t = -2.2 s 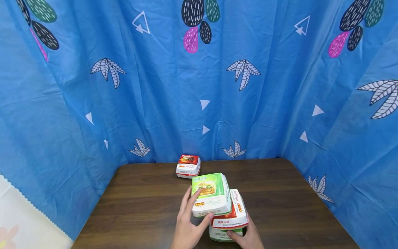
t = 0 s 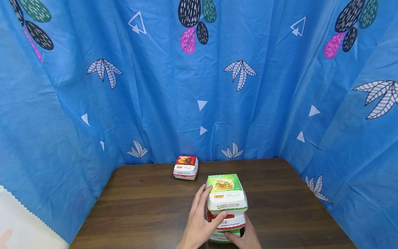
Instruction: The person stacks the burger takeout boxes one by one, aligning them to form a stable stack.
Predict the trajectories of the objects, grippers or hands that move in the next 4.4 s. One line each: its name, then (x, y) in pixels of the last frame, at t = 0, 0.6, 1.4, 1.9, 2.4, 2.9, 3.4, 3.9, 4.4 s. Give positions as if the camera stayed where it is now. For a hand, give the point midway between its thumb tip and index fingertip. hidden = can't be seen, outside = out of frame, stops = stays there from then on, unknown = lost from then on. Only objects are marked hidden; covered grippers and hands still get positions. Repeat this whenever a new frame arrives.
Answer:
left hand: (220, 200) (219, 202) (211, 204) (198, 200) (189, 193) (181, 187) (180, 185) (178, 184) (178, 181)

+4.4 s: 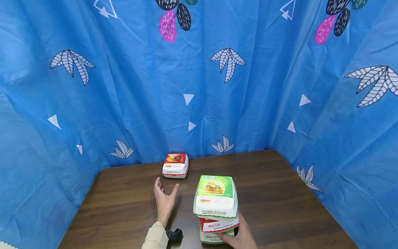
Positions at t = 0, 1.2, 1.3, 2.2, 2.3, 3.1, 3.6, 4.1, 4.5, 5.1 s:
red and white burger box: (175, 165) (175, 165) (175, 165) (176, 164) (176, 164) (176, 163) (177, 167) (179, 172) (179, 178) (177, 177)
left hand: (166, 183) (175, 173) (176, 173) (176, 173) (176, 173) (176, 170) (176, 173) (177, 180) (177, 186) (172, 184)

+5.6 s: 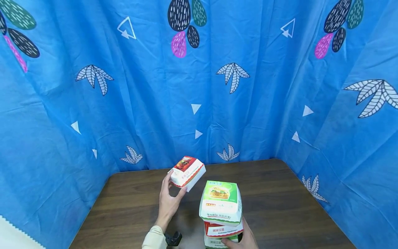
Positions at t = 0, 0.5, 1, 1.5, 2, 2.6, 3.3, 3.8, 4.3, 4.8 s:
red and white burger box: (188, 173) (198, 171) (212, 178) (221, 185) (222, 184) (223, 188) (222, 188) (227, 187) (225, 188) (223, 187)
left hand: (178, 180) (186, 178) (199, 186) (209, 193) (208, 194) (209, 197) (210, 197) (214, 196) (209, 197) (195, 202)
right hand: (226, 229) (226, 229) (226, 229) (226, 229) (226, 229) (226, 229) (226, 229) (225, 229) (226, 228) (232, 222)

